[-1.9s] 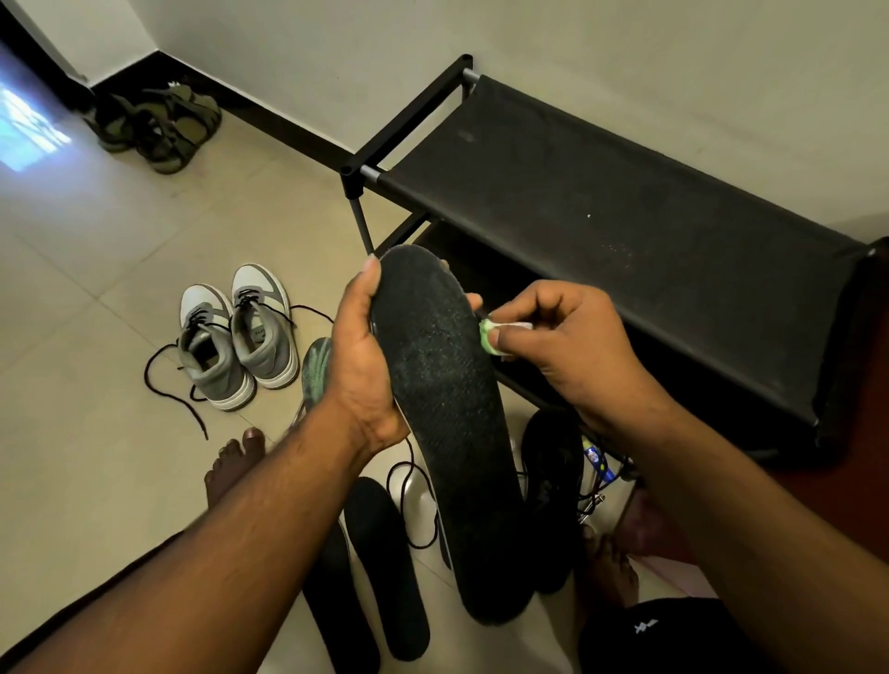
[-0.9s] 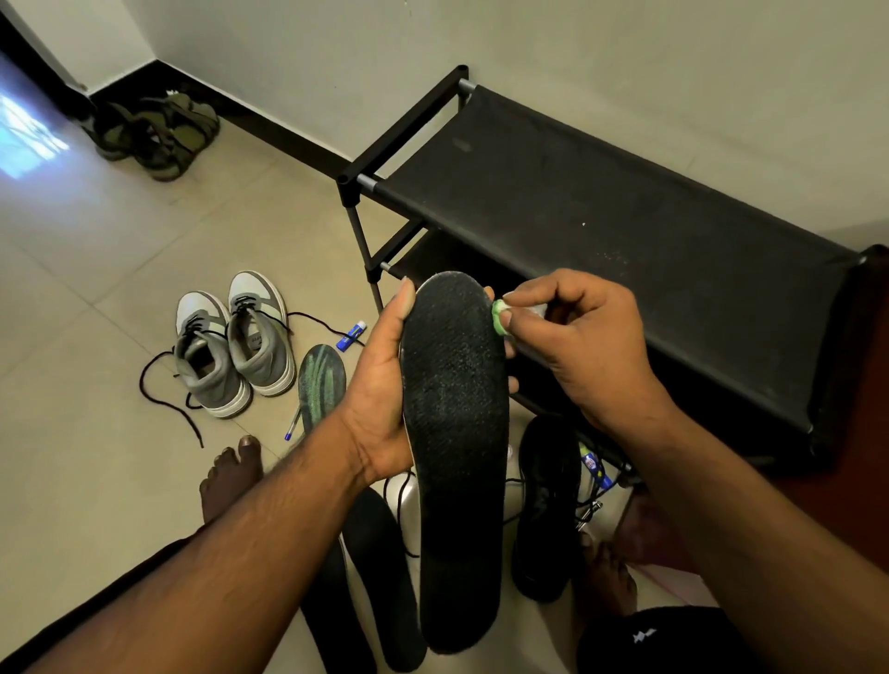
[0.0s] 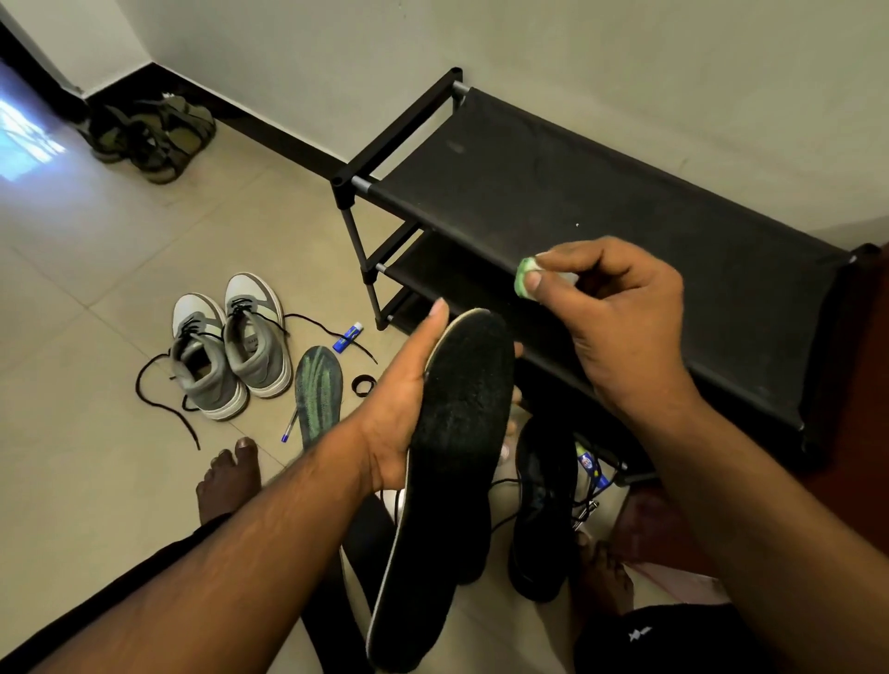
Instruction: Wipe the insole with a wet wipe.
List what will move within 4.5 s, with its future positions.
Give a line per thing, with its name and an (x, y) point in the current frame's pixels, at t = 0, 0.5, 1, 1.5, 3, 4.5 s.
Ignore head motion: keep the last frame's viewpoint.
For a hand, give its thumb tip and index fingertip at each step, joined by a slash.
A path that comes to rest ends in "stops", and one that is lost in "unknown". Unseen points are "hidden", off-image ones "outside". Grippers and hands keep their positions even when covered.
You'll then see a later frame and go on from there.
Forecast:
black insole: (444, 486) (433, 497) (449, 470) (452, 474) (451, 455) (443, 436)
folded wet wipe: (531, 278) (425, 367) (412, 393) (478, 319) (463, 353) (474, 361)
left hand: (446, 305)/(525, 362) (459, 314)/(511, 377) (416, 291)/(478, 325) (457, 309)/(509, 353) (417, 292)/(491, 330) (381, 274)/(458, 304)
right hand: (529, 273)/(541, 266) (441, 366)/(438, 363) (426, 392)/(423, 389) (478, 312)/(484, 308) (457, 347)/(463, 344) (464, 354)/(471, 353)

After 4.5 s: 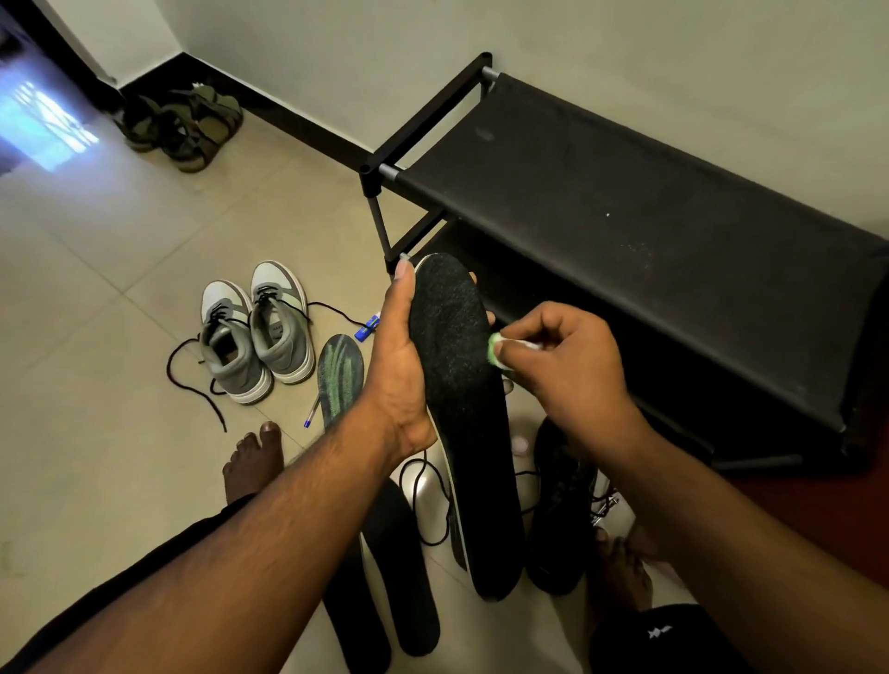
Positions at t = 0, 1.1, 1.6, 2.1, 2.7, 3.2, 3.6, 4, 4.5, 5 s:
black insole: (469, 424) (471, 435) (473, 433) (470, 428) (469, 446) (472, 453) (442, 470) (380, 388) (414, 400) (417, 421)
folded wet wipe: (501, 350) (467, 368) (475, 366) (496, 362) (468, 378) (506, 345) (434, 423) (462, 412) (423, 435) (419, 449)
left hand: (412, 260)/(487, 293) (429, 278)/(500, 316) (429, 276)/(503, 315) (417, 266)/(486, 295) (443, 286)/(507, 333) (454, 286)/(517, 330) (438, 293)/(498, 343) (333, 277)/(380, 303) (387, 332)/(401, 341) (368, 378)/(323, 352)
right hand: (491, 343)/(499, 343) (459, 366)/(464, 363) (468, 364)/(473, 361) (482, 361)/(490, 359) (460, 376)/(463, 373) (499, 339)/(504, 341) (426, 422)/(427, 423) (456, 412)/(460, 411) (420, 434)/(420, 433) (415, 449)/(415, 447)

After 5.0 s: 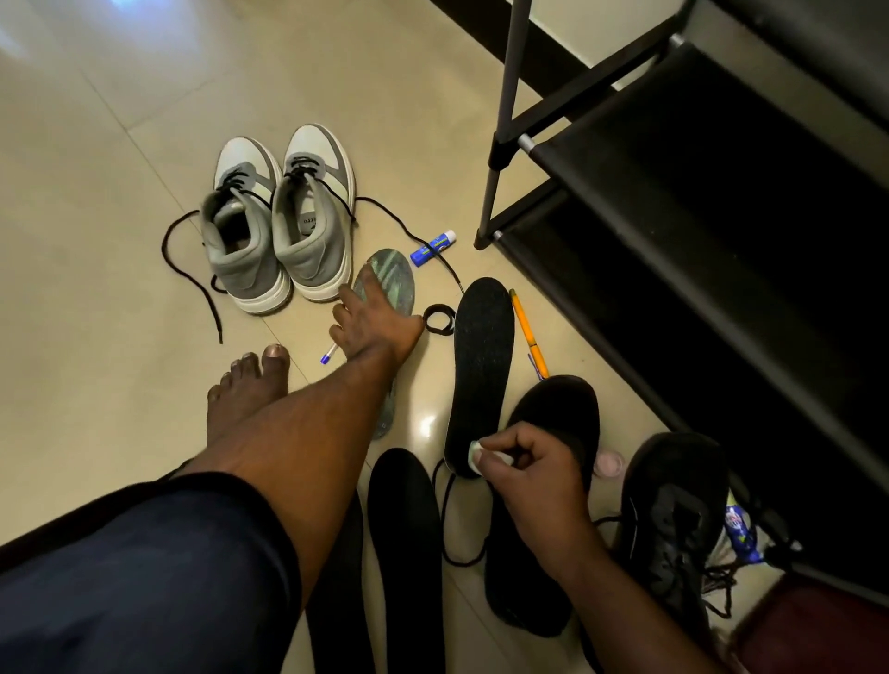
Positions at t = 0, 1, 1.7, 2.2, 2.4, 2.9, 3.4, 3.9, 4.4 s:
folded wet wipe: (481, 456) hidden hidden hidden hidden hidden hidden hidden outside
left hand: (419, 321)/(364, 269) (761, 642)/(368, 182) unknown

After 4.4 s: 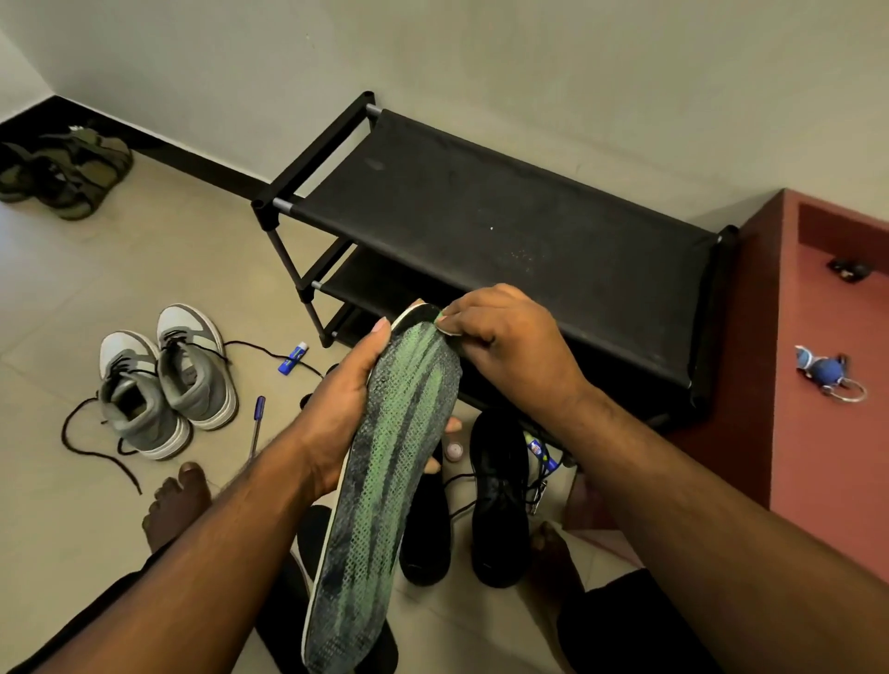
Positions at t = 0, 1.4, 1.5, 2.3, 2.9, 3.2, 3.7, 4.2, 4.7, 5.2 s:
green-streaked insole: (379, 486) (387, 473) (393, 478) (367, 498) (370, 485) (374, 491) (364, 482) (379, 478) (372, 481) (350, 481)
folded wet wipe: (444, 324) (461, 306) (463, 312) (408, 356) (428, 320) (435, 332) (391, 387) (418, 371) (462, 326) (426, 356)
left hand: (391, 324)/(457, 374) (387, 330)/(449, 366) (398, 338)/(454, 369) (397, 337)/(442, 371) (393, 329)/(440, 370) (402, 333)/(444, 367) (390, 328)/(444, 375) (398, 321)/(458, 378) (400, 334)/(456, 387) (372, 329)/(432, 371)
right hand: (453, 335)/(441, 325) (458, 311)/(454, 294) (464, 317)/(453, 301) (411, 354)/(394, 343) (431, 324)/(425, 307) (436, 334)/(423, 320) (394, 391)/(380, 373) (419, 369)/(403, 360) (460, 325)/(449, 320) (423, 356)/(412, 350)

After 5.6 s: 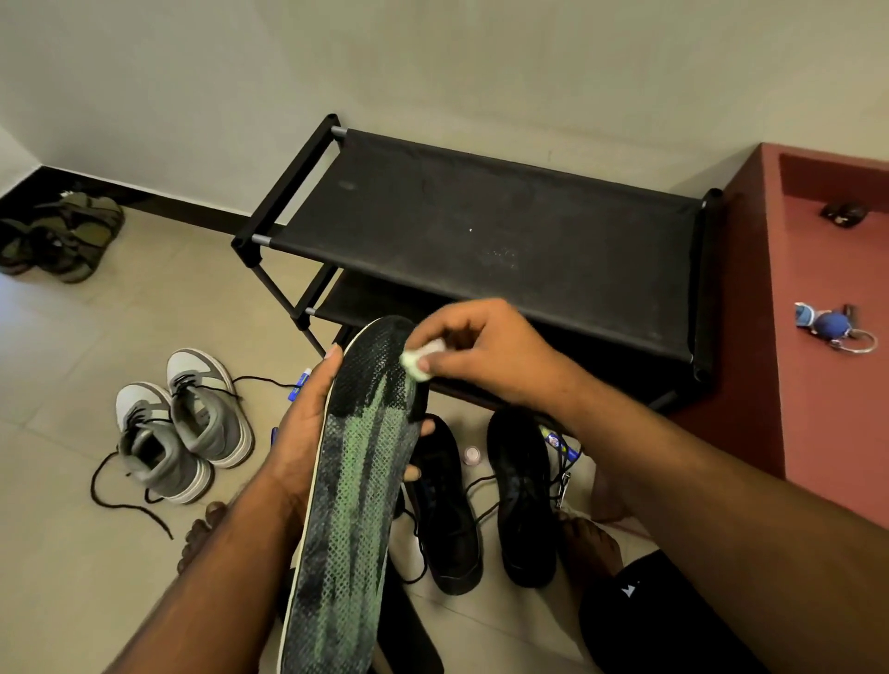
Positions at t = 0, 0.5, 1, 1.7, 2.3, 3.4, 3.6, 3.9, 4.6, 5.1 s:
green-streaked insole: (351, 500) (356, 486) (377, 500) (373, 498) (388, 503) (383, 503) (373, 496) (369, 497) (370, 507) (366, 510)
folded wet wipe: (420, 360) (409, 341) (430, 341) (422, 387) (420, 388) (428, 365) (413, 396) (414, 392) (417, 382) (408, 391)
left hand: (345, 347)/(417, 373) (335, 327)/(412, 348) (351, 344)/(426, 371) (336, 346)/(411, 375) (353, 348)/(428, 381) (363, 344)/(432, 376) (348, 340)/(418, 377) (349, 337)/(418, 375) (374, 350)/(432, 392) (381, 353)/(436, 394)
right hand: (420, 366)/(407, 351) (416, 351)/(397, 330) (431, 343)/(418, 333) (418, 392)/(407, 392) (417, 394)/(402, 390) (422, 370)/(417, 371) (401, 404)/(405, 400) (406, 397)/(412, 396) (404, 386)/(408, 386) (396, 397)/(398, 395)

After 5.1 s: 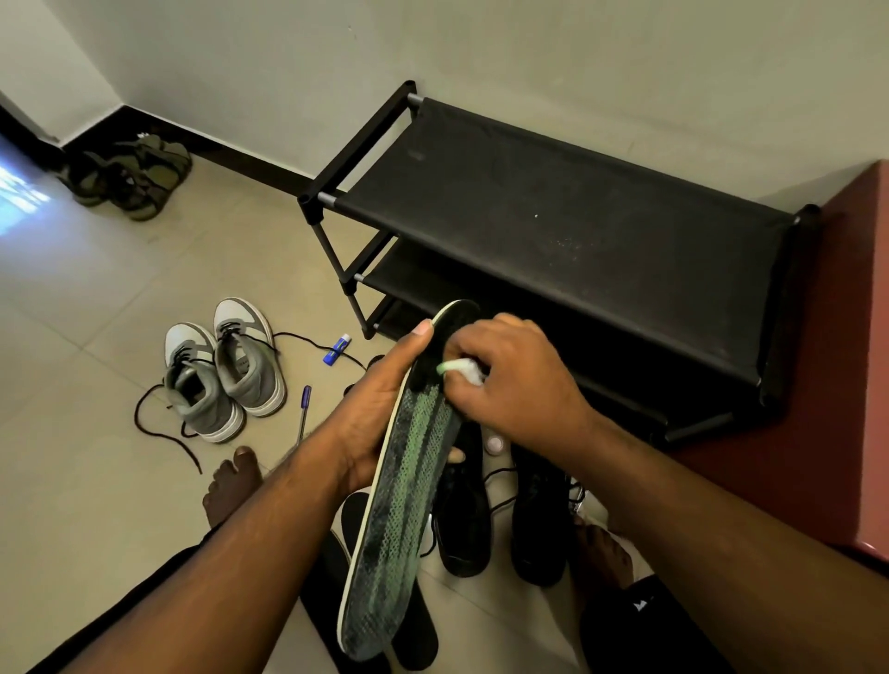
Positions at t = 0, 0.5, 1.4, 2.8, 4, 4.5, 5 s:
green-streaked insole: (403, 478) (401, 472) (406, 474) (398, 468) (395, 478) (398, 472) (435, 449)
folded wet wipe: (460, 368) (446, 389) (501, 322) (458, 354) (416, 426) (410, 449) (473, 348)
left hand: (439, 325)/(485, 376) (435, 323)/(482, 371) (445, 337)/(475, 375) (437, 319)/(470, 372) (435, 328)/(454, 376) (421, 324)/(449, 369) (432, 325)/(495, 367)
right hand: (447, 372)/(448, 370) (434, 391)/(432, 391) (494, 321)/(489, 325) (448, 362)/(443, 354) (402, 428)/(393, 415) (394, 449)/(387, 442) (463, 350)/(459, 347)

